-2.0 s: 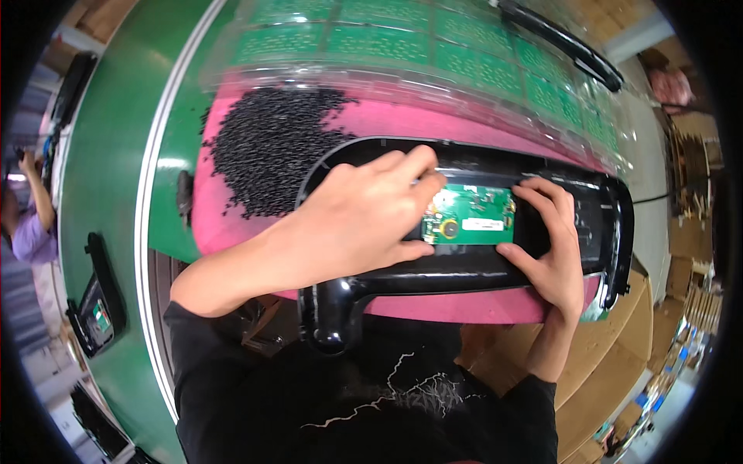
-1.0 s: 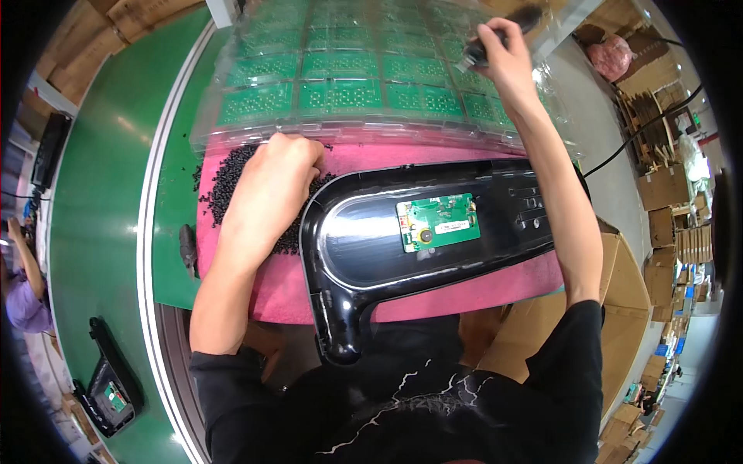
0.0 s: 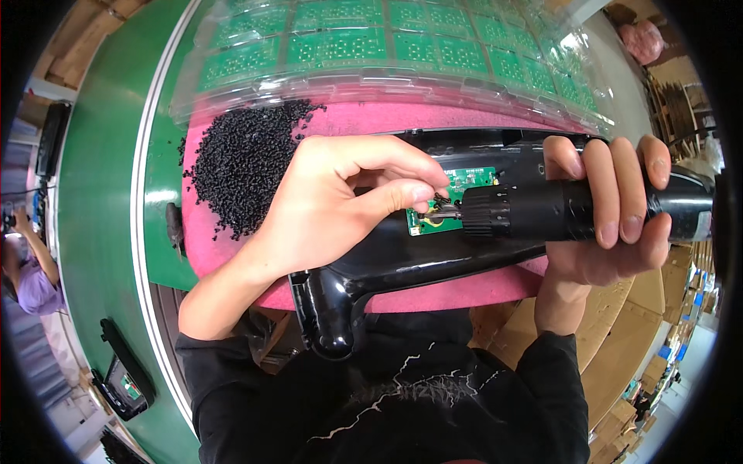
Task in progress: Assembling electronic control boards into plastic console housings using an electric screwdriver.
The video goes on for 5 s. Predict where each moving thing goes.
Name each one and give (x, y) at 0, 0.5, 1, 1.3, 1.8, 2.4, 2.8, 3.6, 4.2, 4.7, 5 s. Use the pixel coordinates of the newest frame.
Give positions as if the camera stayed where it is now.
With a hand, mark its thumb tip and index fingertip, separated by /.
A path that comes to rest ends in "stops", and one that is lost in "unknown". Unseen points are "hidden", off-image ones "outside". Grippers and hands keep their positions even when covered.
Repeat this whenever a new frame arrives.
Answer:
black electric screwdriver: (580, 210) (578, 218) (572, 219) (567, 220) (567, 226) (603, 168) (593, 151) (564, 190) (558, 199) (557, 195) (547, 191)
pinch of small black screws: (437, 196) (439, 199) (435, 200) (435, 204) (440, 203) hidden hidden (430, 186) (427, 177) (430, 170) (424, 169)
left hand: (426, 197)/(435, 177) (434, 220)/(458, 174) (428, 219)/(453, 175) (427, 219)/(449, 183) (431, 201)/(446, 183) (426, 207)/(421, 196) (417, 213)/(419, 195) (426, 204)/(415, 180) (414, 191)/(409, 173) (413, 180)/(410, 162) (408, 176)/(405, 165)
right hand: (666, 231)/(659, 175) (657, 265)/(663, 209) (646, 274)/(657, 209) (646, 280)/(655, 211) (637, 276)/(647, 209) (610, 158)/(607, 131) (578, 130)/(582, 115) (638, 202)/(637, 166) (612, 218)/(623, 170) (614, 210)/(620, 165) (589, 201)/(599, 154)

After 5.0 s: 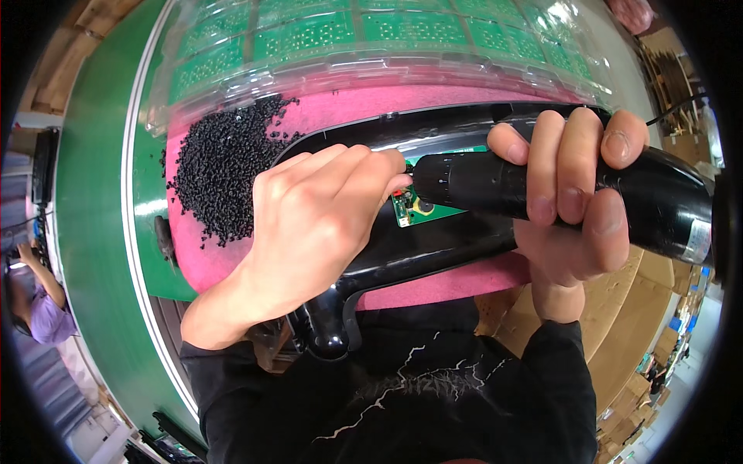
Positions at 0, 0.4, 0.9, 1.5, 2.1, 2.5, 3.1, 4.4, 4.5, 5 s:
black electric screwdriver: (557, 191) (553, 189) (541, 112) (571, 175) (562, 221) (562, 235) (581, 238) (602, 268) (605, 269) (599, 267)
pinch of small black screws: (407, 171) (404, 174) (400, 178) (396, 183) (411, 206) (410, 214) hidden hidden hidden (420, 215)
left hand: (391, 181)/(385, 170) (369, 159)/(362, 148) (366, 179)/(356, 162) (385, 188)/(374, 177) (402, 210)/(401, 190) (400, 224)/(389, 206) (382, 201)/(371, 181) (385, 195)/(385, 182) (390, 203)/(388, 195) (397, 219)/(397, 210)
right hand: (613, 204)/(619, 138) (557, 197)/(578, 126) (407, 160)/(430, 81) (597, 190)/(591, 116) (627, 273)/(637, 159) (645, 320)/(668, 212) (552, 321)/(591, 192) (557, 363)/(601, 259) (644, 357)/(678, 266) (643, 352)/(682, 261)

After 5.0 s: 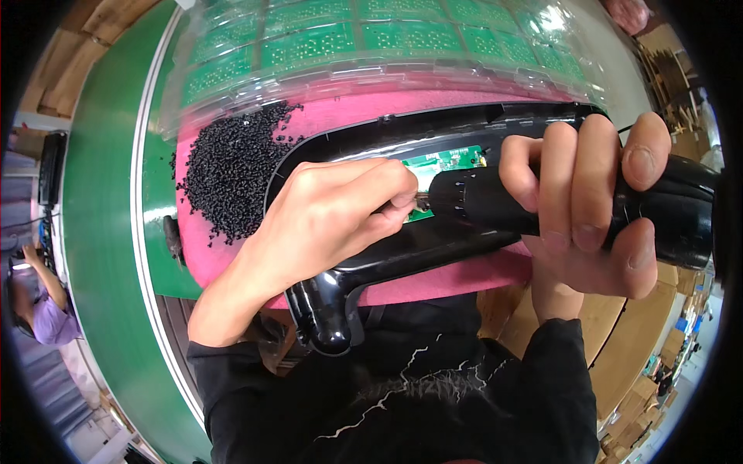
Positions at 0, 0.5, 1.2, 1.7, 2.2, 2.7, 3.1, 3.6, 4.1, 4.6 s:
black plastic console housing: (430, 206) (430, 206) (426, 200) (426, 218) (435, 226) (56, 211) (92, 258) (88, 280) stops
black electric screwdriver: (575, 206) (622, 170) (608, 187) (609, 147) (547, 99) stops
clear plastic tray: (366, 35) (366, 35) (366, 35) (366, 35) (366, 35) (366, 35) outside outside hidden hidden
left hand: (397, 207)/(395, 195) (389, 300)/(345, 154) (318, 135)/(318, 111) (352, 171)/(358, 143) (365, 197)/(369, 177) (124, 326)/(104, 293) (90, 309)/(93, 284) (118, 333)/(99, 312) (169, 271)/(174, 256) (451, 354)/(462, 360)
right hand: (636, 271)/(645, 169) (623, 193)/(619, 127) (570, 208)/(581, 147) (632, 150)/(598, 113) (693, 256)/(688, 174) (539, 72)/(563, 21) (483, 80)/(486, 52) outside unknown

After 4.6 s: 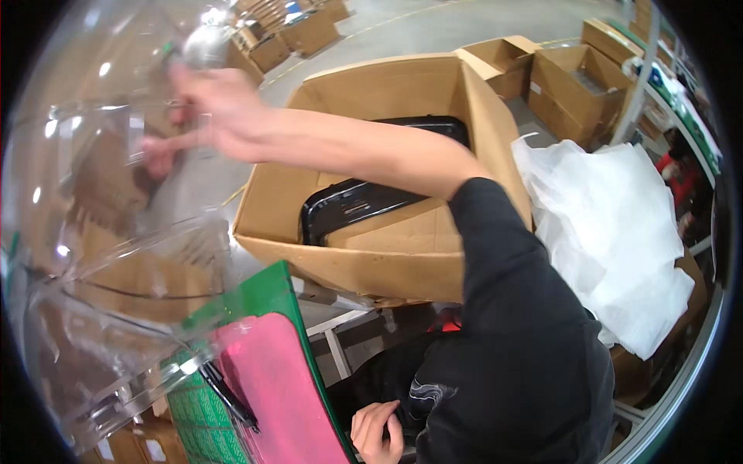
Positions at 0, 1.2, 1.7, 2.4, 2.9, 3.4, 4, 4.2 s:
clear plastic tray: (122, 232) (503, 120) (527, 80) (569, 60) hidden hidden hidden hidden
black plastic console housing: (360, 203) (360, 203) (360, 203) (360, 203) (383, 174) (351, 237) (293, 355) (286, 424)
left hand: (393, 415)/(395, 407) (435, 381)/(442, 373) (386, 331)/(390, 326) (369, 348)/(364, 340) outside outside outside outside
right hand: (174, 68)/(172, 91) (553, 150)/(563, 149) (570, 79)/(566, 76) (387, 88)/(384, 86) (402, 204)/(381, 197) (389, 179)/(382, 170) (317, 284)/(305, 277) (299, 360)/(283, 352)

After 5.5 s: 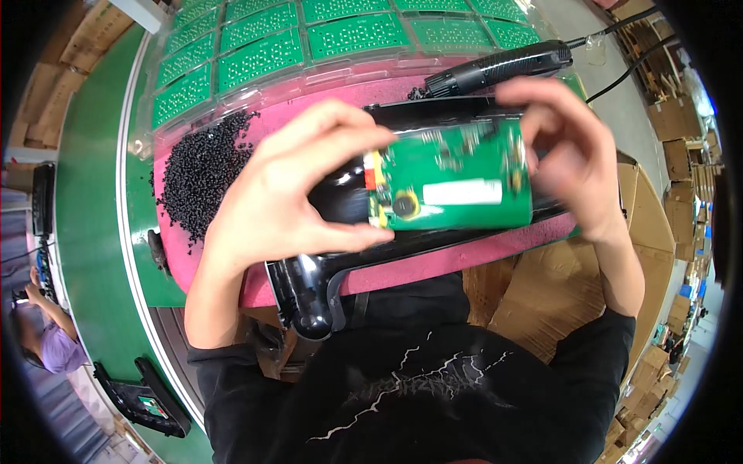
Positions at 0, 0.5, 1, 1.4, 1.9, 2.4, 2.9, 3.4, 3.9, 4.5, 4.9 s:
black electric screwdriver: (497, 68) (497, 68) (497, 68) (497, 68) (497, 68) (497, 68) (499, 38) (539, 62) (522, 137) (523, 151) (541, 153)
black plastic console housing: (412, 226) (412, 226) (412, 226) (412, 226) (412, 226) (412, 226) (422, 193) (414, 187) stops
green control board: (448, 177) (447, 213) (426, 172) (428, 171) (426, 173) (423, 172) (412, 155) stops
left hand: (372, 230)/(388, 138) (378, 250)/(402, 173) (366, 222)/(378, 148) (368, 224)/(380, 149) (371, 223)/(383, 150) (373, 218)/(385, 148) (390, 221)/(388, 127) (382, 180)/(370, 117) (399, 212)/(397, 217) (384, 185)/(383, 173) (395, 188)/(384, 173)
right hand: (515, 159)/(503, 98) (500, 191)/(491, 167) (473, 198)/(474, 145) (473, 197)/(473, 145) (474, 199)/(473, 147) (485, 190)/(488, 111) (538, 1)/(577, 1) (635, 17)/outside (660, 124)/(598, 76) (673, 190)/(616, 108) (684, 214)/(657, 132)

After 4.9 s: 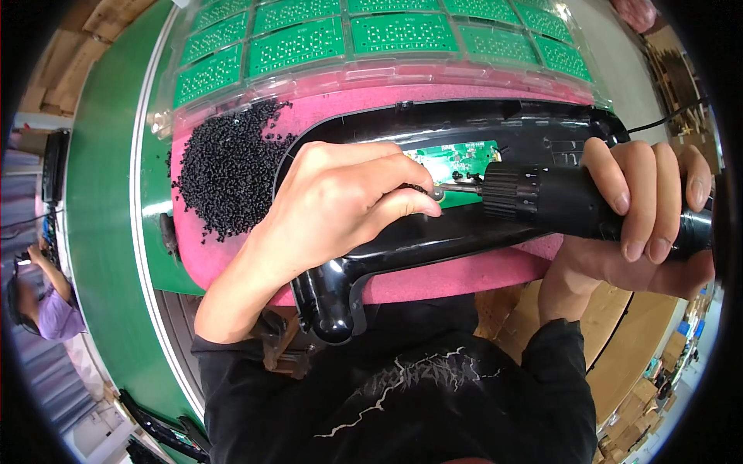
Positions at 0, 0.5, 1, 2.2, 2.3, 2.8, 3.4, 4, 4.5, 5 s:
black electric screwdriver: (592, 205) (581, 218) (591, 216) (602, 164) (602, 164) (580, 183) (562, 169) (547, 99) (572, 169) (587, 183)
left hand: (433, 205)/(424, 188) (425, 209)/(415, 186) (414, 169)/(414, 161) (406, 208)/(409, 199) (412, 205)/(416, 197) (424, 183)/(421, 171) (386, 179)/(390, 166) (372, 183)/(380, 172) (406, 174)/(390, 165) (425, 190)/(418, 176)
right hand: (700, 289)/(696, 206) (662, 337)/(677, 245) (673, 299)/(671, 205) (675, 152)/(628, 93) (693, 173)/(657, 113) (699, 221)/(676, 152) (641, 219)/(607, 118) (493, 138)/(439, 61) (680, 218)/(631, 120) (713, 236)/(688, 155)

